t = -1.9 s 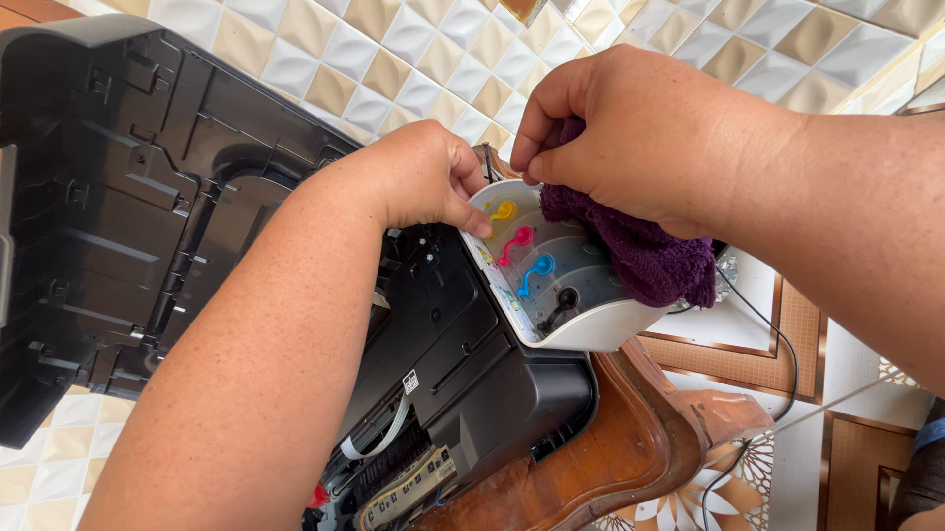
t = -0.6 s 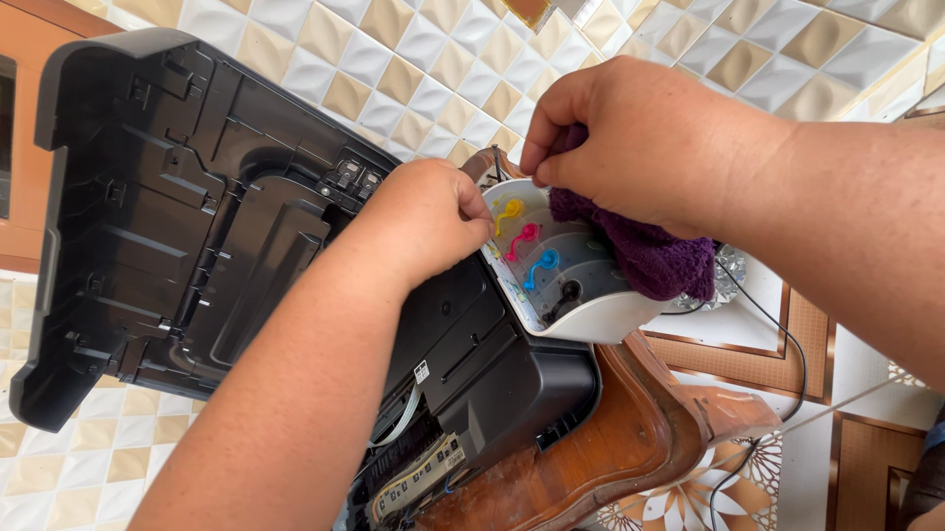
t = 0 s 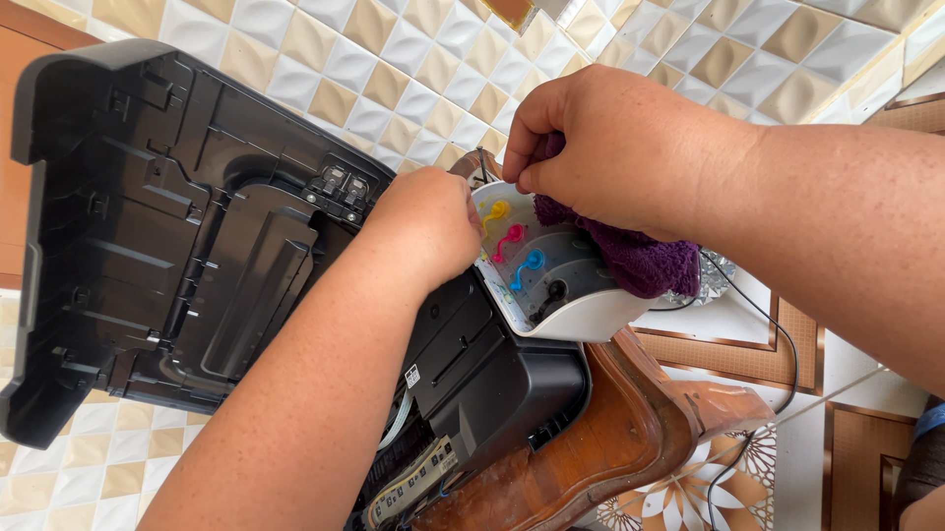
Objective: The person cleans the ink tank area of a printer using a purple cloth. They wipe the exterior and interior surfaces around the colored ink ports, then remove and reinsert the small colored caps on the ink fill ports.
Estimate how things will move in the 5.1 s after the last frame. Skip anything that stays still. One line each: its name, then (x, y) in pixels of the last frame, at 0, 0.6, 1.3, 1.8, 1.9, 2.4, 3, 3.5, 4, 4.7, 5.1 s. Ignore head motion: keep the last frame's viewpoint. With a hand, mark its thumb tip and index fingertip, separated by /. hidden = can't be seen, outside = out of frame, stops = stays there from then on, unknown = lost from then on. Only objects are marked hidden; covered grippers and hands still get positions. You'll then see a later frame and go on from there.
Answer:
purple cloth: (635, 254) (638, 252) (645, 252) (637, 257) (639, 260) (637, 264) (610, 261) (591, 150) (635, 261) (655, 269) (632, 260)
left hand: (470, 226)/(465, 219) (472, 230)/(467, 204) (486, 249)/(485, 246) (488, 255)/(487, 248) (491, 258)/(490, 253) (487, 258)/(481, 259) (478, 272)/(481, 263) (461, 331)/(443, 286) (464, 323)/(443, 281) stops
right hand: (520, 185)/(517, 182) (523, 187)/(521, 185) (522, 186)/(520, 179) (517, 195)/(512, 190) (516, 199)/(514, 192) (521, 204)/(517, 200) (519, 160)/(538, 110) (604, 241)/(596, 228) (560, 240)/(528, 237) (589, 237)/(568, 248) (558, 221)/(538, 228)

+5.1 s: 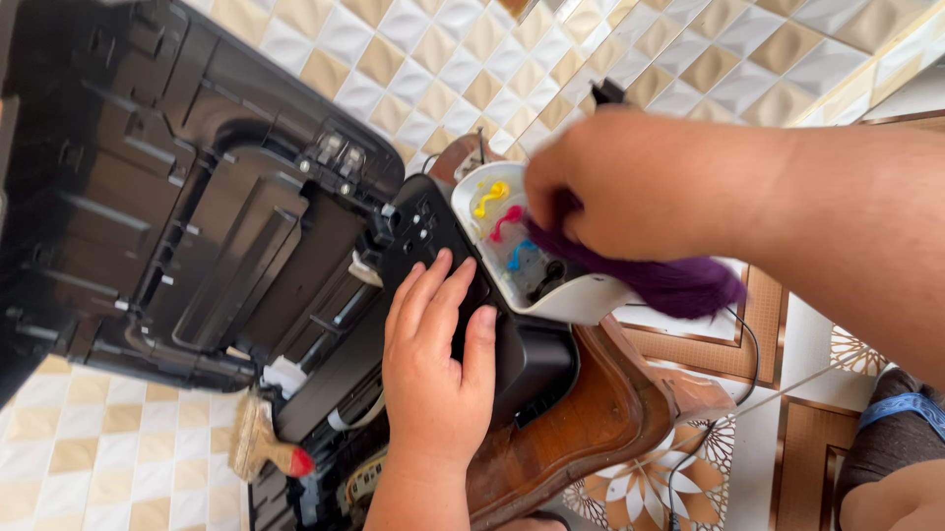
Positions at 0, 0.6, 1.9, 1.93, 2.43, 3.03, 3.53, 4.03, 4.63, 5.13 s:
purple cloth: (657, 277) (656, 283) (581, 240) (573, 237) (600, 210) (722, 297) (654, 410) (695, 323) (689, 346) (705, 395)
black printer with ink tank: (354, 324) (354, 324) (354, 324) (354, 324) (354, 324) (354, 324) (354, 324) (304, 411) (306, 417) (301, 419)
left hand: (487, 308)/(469, 266) (492, 297)/(471, 254) (466, 297)/(445, 258) (467, 297)/(445, 258) (392, 344)/(366, 310) outside (242, 507)/(283, 483) (262, 485)/(291, 467) (264, 475)/(294, 455) (258, 457)/(294, 435)
right hand: (592, 227)/(567, 229) (588, 240)/(538, 265) (549, 183)/(511, 193) (538, 185)/(503, 191) (567, 152)/(568, 172) (594, 64)/(621, 37) (566, 292)/(583, 243) (656, 203)/(671, 198) (625, 232)/(634, 213) (653, 252)/(656, 253)

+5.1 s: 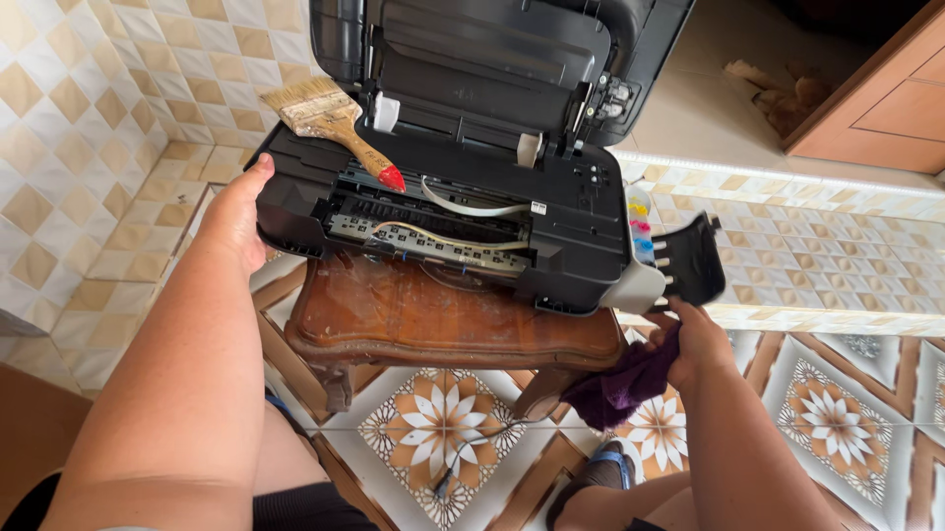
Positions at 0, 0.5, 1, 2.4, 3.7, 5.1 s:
purple cloth: (623, 383) (629, 425) (628, 471) (721, 377) hidden (672, 393)
black printer with ink tank: (450, 192) (457, 196) (449, 201) (462, 188) (526, 194) (526, 194)
black slotted ink tank cover: (688, 261) (688, 261) (732, 352) (667, 337) (640, 349) (640, 349)
left hand: (269, 157)/(289, 169) (269, 138)/(288, 152) (252, 120)/(271, 140) (286, 110)/(279, 112) (660, 226)/(665, 206) (655, 401)/(644, 391)
right hand: (676, 302)/(670, 303) (675, 341)/(672, 343) (659, 372)/(663, 370) (695, 314)/(674, 310) unknown

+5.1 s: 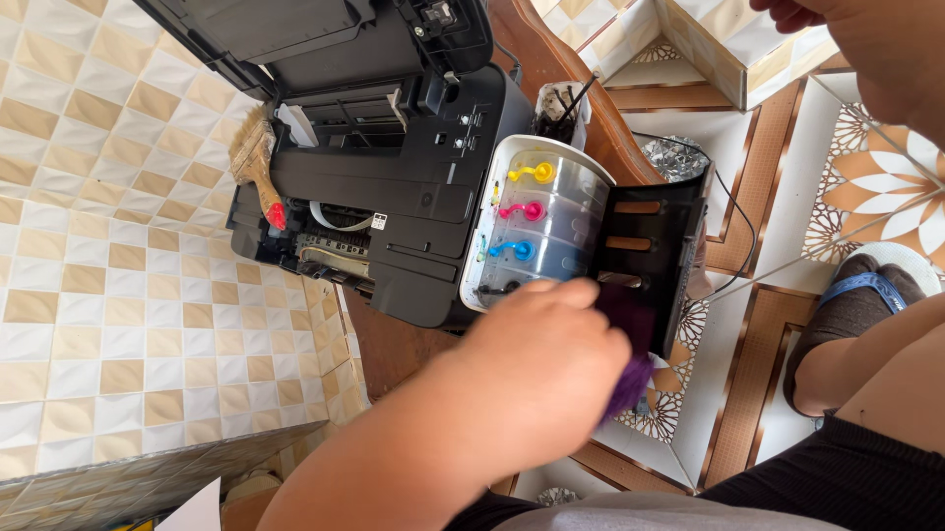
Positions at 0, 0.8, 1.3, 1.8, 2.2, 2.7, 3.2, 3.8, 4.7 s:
purple cloth: (626, 347) (629, 396) (618, 360) (597, 373) (630, 332) (577, 389) (502, 365) (596, 191) (601, 212)
black slotted ink tank cover: (650, 258) (650, 258) (650, 258) (650, 258) (650, 258) (650, 258) (626, 252) (674, 207) (677, 212)
left hand: (589, 373)/(586, 357) (614, 308)/(602, 273) (609, 259)/(608, 228) (597, 288)/(582, 262) (587, 366)/(579, 358) (539, 361)/(539, 346) (495, 320)/(486, 312) (634, 252)/(635, 215) (610, 274)/(610, 233)
right hand: (770, 57)/(744, 17) (740, 27)/(739, 39) (737, 32)/(738, 41) (729, 38)/(734, 42) (719, 43)/(725, 44) (660, 182)/(629, 150) (675, 240)/(649, 241) (687, 192)/(675, 183) (696, 183)/(679, 171)

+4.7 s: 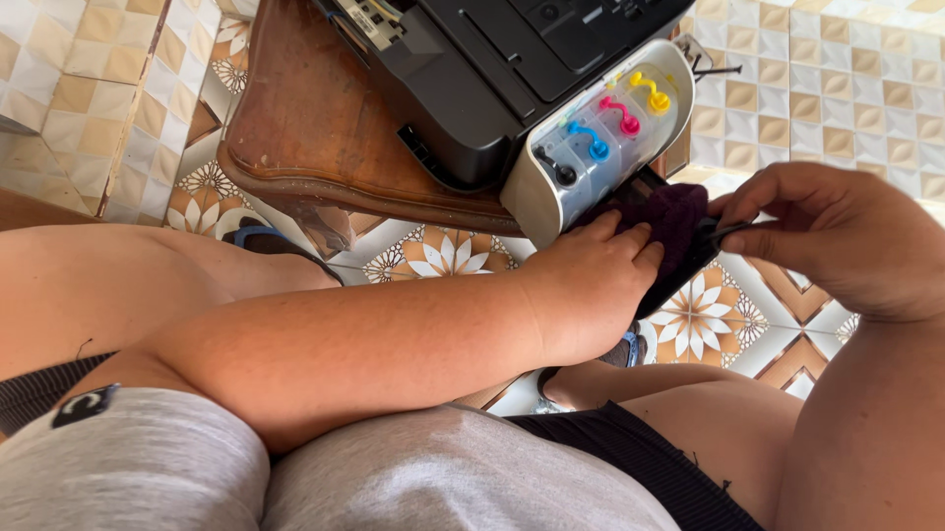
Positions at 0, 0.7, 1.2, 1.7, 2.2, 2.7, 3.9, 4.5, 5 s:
purple cloth: (667, 218) (609, 254) (618, 321) (643, 267) (546, 254) (618, 282) (567, 301) (585, 226) (467, 222)
black slotted ink tank cover: (679, 251) (658, 244) (655, 229) (656, 231) (645, 237) (662, 222) (701, 252) stops
left hand: (636, 277)/(657, 240) (557, 299)/(568, 276) (618, 330)/(637, 292) (613, 319)/(620, 304) (511, 280)/(521, 268) (597, 278)/(620, 267) (667, 225)/(662, 228) (552, 313)/(549, 310) (496, 163)/(515, 120)
right hand: (736, 242)/(730, 224) (740, 235)/(737, 217) (735, 233)/(734, 215) (734, 227)/(733, 208) (733, 226)/(736, 207) (736, 231)/(727, 207) (770, 215)/(775, 208) (760, 219)/(766, 215) (761, 172)/(777, 153)

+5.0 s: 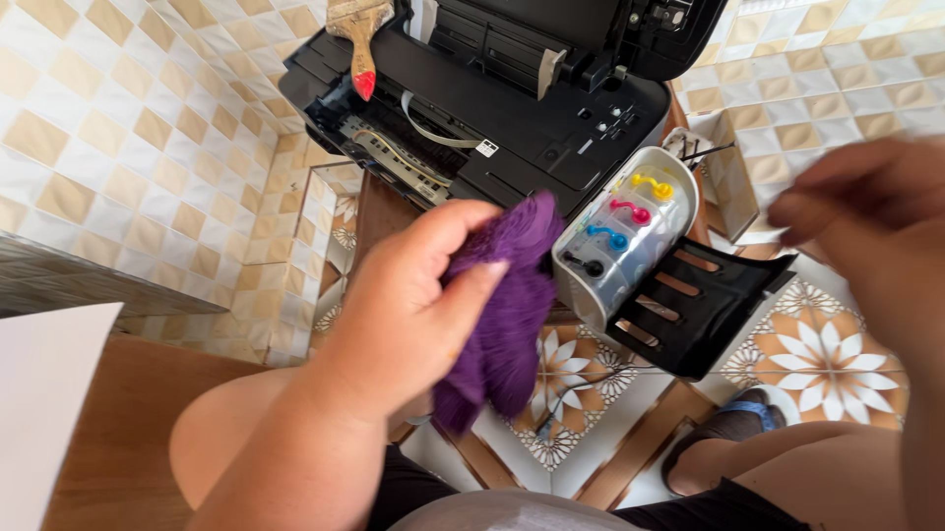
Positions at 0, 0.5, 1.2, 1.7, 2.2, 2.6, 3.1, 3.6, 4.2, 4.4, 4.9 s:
purple cloth: (499, 310) (738, 285) (607, 274) (625, 281) (590, 278) (616, 286) (578, 297) (573, 323) (594, 278) (566, 315) (599, 345)
left hand: (513, 263)/(522, 229) (464, 231)/(470, 217) (428, 224)/(442, 196) (420, 226)/(433, 195) (421, 228)/(433, 197) (424, 228)/(434, 197) stops
right hand: (775, 217)/(785, 198) (752, 207)/(763, 176) (604, 336)/(614, 299) (646, 288)/(630, 258) (598, 358)/(572, 255) (635, 311)/(624, 247) (604, 349)/(566, 281) (607, 348)/(570, 305) (594, 335)/(566, 274) (600, 356)/(563, 293) (612, 357)/(587, 327)

